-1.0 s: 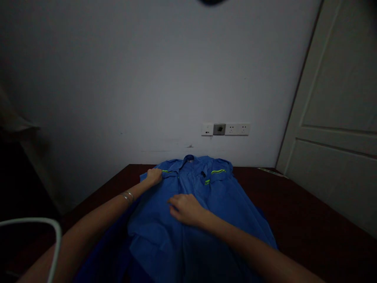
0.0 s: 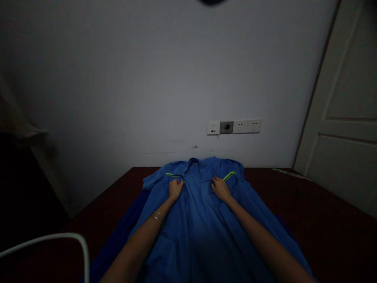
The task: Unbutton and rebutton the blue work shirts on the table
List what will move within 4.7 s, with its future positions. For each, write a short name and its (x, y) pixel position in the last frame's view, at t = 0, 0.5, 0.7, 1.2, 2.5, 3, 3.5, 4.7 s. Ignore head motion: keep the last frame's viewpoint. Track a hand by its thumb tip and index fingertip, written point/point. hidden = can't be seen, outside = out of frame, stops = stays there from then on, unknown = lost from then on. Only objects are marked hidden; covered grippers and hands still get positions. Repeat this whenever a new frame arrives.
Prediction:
left hand: (182, 180)/(181, 185) (185, 186)/(183, 185) (184, 183)/(182, 184) (182, 178)/(183, 180) (123, 275)/(127, 270) unknown
right hand: (213, 184)/(211, 180) (214, 183)/(212, 176) (214, 182)/(212, 178) (203, 190)/(198, 187) (189, 173)/(188, 176) (195, 170)/(197, 174) unknown

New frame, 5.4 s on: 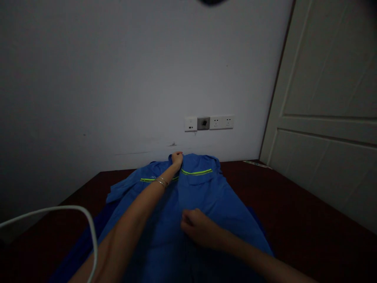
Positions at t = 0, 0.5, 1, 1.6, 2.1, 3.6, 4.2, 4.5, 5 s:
light blue work shirt with neon stripes: (180, 211) (179, 212) (178, 212) (178, 208) (178, 206) stops
left hand: (183, 157)/(183, 155) (167, 167)/(167, 165) (167, 188)/(166, 179) (172, 182)/(175, 181) (174, 178)/(177, 181) (172, 178)/(175, 174) (168, 169)/(170, 168) (167, 166)/(169, 165) (169, 165)/(169, 164)
right hand: (186, 224)/(186, 230) (184, 199)/(186, 203) (185, 188)/(185, 181) (186, 177)/(184, 176) (181, 174)/(181, 175) (181, 173)/(179, 172) (179, 170)/(176, 169) (173, 174)/(171, 170) (173, 173)/(172, 171)

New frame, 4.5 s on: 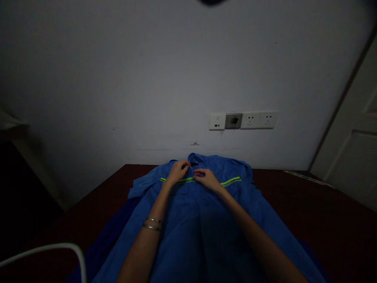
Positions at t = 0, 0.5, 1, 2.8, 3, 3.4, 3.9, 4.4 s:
left hand: (188, 167)/(191, 166) (191, 166)/(191, 166) (193, 176)/(196, 171) (192, 182)/(190, 184) (192, 177)/(189, 183) (194, 178)/(191, 183) stops

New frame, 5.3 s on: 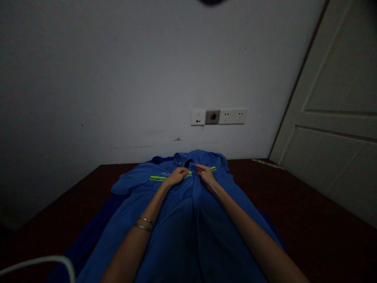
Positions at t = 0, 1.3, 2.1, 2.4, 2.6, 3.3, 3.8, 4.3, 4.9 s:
right hand: (197, 174)/(192, 165) (195, 175)/(189, 167) (191, 170)/(191, 167) (194, 164)/(194, 165) (193, 163)/(193, 164) (192, 163)/(192, 162) stops

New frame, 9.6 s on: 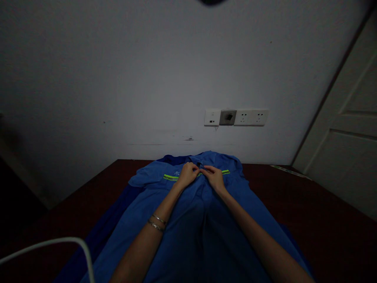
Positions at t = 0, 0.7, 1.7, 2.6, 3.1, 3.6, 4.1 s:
left hand: (200, 170)/(200, 171) (201, 164)/(200, 173) (199, 167)/(197, 170) (199, 170)/(194, 165) (199, 169)/(193, 170) (198, 170)/(194, 167) (199, 172)/(195, 166)
right hand: (201, 169)/(202, 167) (202, 172)/(199, 169) (200, 176)/(196, 174) (199, 174)/(198, 173) (199, 176)/(198, 173) (199, 174)/(200, 172) (200, 177)/(201, 176)

